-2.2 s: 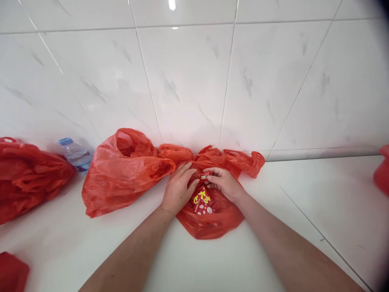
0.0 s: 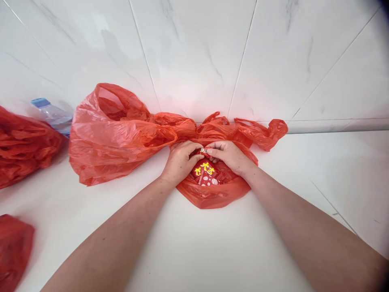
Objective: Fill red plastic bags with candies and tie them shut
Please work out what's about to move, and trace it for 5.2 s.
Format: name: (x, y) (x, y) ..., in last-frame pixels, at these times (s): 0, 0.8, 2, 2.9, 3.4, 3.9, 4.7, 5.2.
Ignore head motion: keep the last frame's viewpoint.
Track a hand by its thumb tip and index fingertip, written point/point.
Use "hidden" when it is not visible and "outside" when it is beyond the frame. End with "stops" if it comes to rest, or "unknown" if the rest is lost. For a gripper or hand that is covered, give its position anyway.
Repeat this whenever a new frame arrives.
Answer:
red candy packet with yellow characters: (205, 170) (205, 170) (215, 158) (210, 151) (207, 146) (209, 151) (199, 143) (203, 143)
left hand: (202, 155)/(205, 150) (200, 155)/(203, 153) (195, 154)/(199, 149) (205, 157)/(204, 138) (202, 151)/(201, 148) (202, 153)/(200, 153) (194, 144)/(194, 145) (193, 143)/(195, 149)
right hand: (206, 151)/(206, 153) (207, 149)/(205, 151) (219, 151)/(218, 143) (215, 147)/(212, 140) (213, 152)/(208, 144) (212, 150)/(210, 145) (206, 163)/(204, 159) (208, 150)/(207, 155)

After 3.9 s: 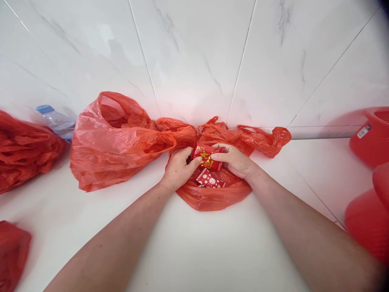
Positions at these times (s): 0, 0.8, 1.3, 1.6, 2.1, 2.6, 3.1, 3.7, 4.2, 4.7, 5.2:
red candy packet with yellow characters: (207, 157) (197, 150) (202, 149) (202, 149) (204, 155) (207, 159) (192, 144) (195, 152) (198, 158) stops
red candy packet with white dots: (210, 179) (210, 179) (210, 179) (210, 179) (210, 179) (210, 179) (209, 180) (217, 169) (215, 163) (211, 161) (214, 180)
left hand: (200, 159)/(199, 159) (192, 150)/(193, 151) (192, 149)/(194, 155) (193, 152)/(195, 154) (196, 159)/(199, 155) (191, 161)/(197, 160) (186, 148)/(178, 133) (189, 152)/(187, 141) (212, 171)/(208, 159) (208, 166)/(207, 165) (183, 146)/(183, 145)
right hand: (211, 156)/(209, 151) (205, 169)/(203, 165) (207, 156)/(206, 161) (206, 155)/(206, 160) (210, 154)/(205, 149) (211, 153)/(207, 147) (204, 175)/(202, 168) (213, 161)/(220, 160) (214, 151)/(220, 155) (215, 150)/(217, 157) (217, 148)/(216, 155)

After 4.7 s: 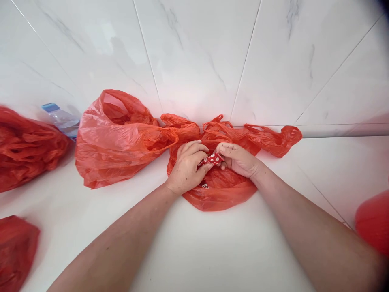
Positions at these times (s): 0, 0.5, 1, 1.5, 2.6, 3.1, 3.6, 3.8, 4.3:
red plastic bag with candies: (216, 184) (213, 179) (213, 181) (216, 261) hidden hidden hidden hidden hidden
red candy packet with white dots: (213, 160) (217, 179) (217, 179) (217, 179) hidden hidden hidden hidden hidden
left hand: (211, 164)/(211, 163) (186, 145)/(186, 143) (183, 152)/(182, 156) (147, 224)/(156, 223) unknown
right hand: (218, 149)/(220, 156) (220, 146)/(220, 153) (270, 150)/(254, 158) (262, 215)/(254, 210) unknown

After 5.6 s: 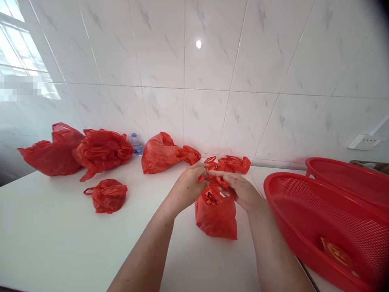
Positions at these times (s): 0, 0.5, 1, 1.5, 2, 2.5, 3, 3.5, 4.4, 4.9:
red plastic bag with candies: (216, 211) (214, 217) (212, 218) (212, 205) (215, 215) (179, 215) outside outside hidden hidden
small tied red plastic bag: (109, 195) (109, 195) (109, 195) (109, 195) (109, 195) (109, 195) (109, 195) (109, 195) (83, 211) hidden
left hand: (207, 181)/(208, 184) (205, 198)/(206, 200) (202, 203)/(204, 206) (182, 188)/(184, 188) (211, 218)/(201, 186) (163, 212)/(169, 208) outside unknown
right hand: (223, 175)/(209, 174) (217, 194)/(214, 188) (217, 197)/(216, 187) (235, 193)/(239, 187) (215, 202)/(214, 200) (210, 206)/(210, 200) (211, 211)/(209, 208) (211, 210)/(208, 208) (212, 204)/(209, 203) (209, 192)/(205, 185)

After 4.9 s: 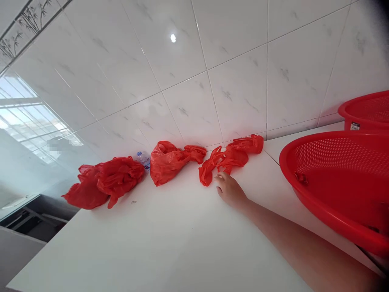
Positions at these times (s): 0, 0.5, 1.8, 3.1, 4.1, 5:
thin red plastic bag: (233, 158) (231, 160) (223, 187) (230, 193) (225, 200) (227, 206)
crumpled empty red plastic bag: (210, 166) (210, 166) (179, 178) (180, 181) stops
right hand: (221, 187)/(214, 181) (224, 182)/(221, 177) (248, 199)/(244, 198) (244, 192)/(243, 191) unknown

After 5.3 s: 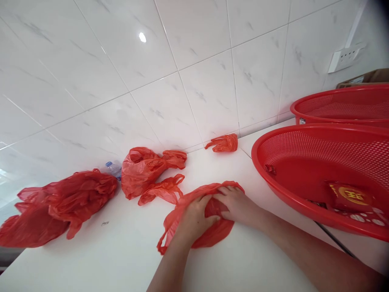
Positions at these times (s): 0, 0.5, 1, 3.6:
thin red plastic bag: (204, 214) (212, 207) (223, 212) (228, 218)
red candy packet with round gold emblem: (351, 195) (351, 195) (351, 195) (291, 152)
red candy packet with white dots: (367, 217) (367, 217) (367, 217) (303, 168)
left hand: (215, 215)/(214, 197) (206, 208)/(202, 202) (212, 207)/(212, 199) (182, 201)/(185, 188)
right hand: (222, 212)/(212, 199) (236, 199)/(232, 198) (221, 207)/(217, 201) (297, 171)/(275, 154)

